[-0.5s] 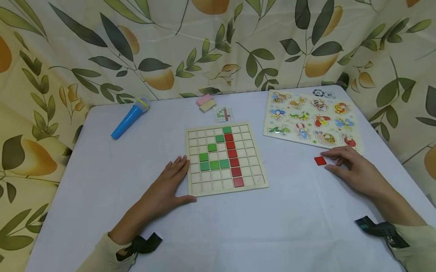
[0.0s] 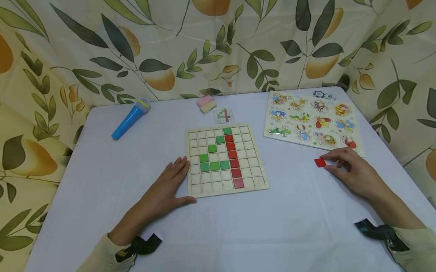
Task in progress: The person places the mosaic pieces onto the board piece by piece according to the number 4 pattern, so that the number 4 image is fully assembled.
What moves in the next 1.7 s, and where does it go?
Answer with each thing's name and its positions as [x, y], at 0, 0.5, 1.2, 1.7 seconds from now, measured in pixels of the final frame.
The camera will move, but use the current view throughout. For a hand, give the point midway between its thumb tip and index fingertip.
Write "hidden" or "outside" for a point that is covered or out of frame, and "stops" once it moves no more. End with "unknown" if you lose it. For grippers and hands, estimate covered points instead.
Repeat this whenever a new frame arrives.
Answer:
red square mosaic tile: [320, 162] [314, 159] [253, 161] [243, 162]
right hand: [332, 163] [325, 161] [263, 162] [252, 163]

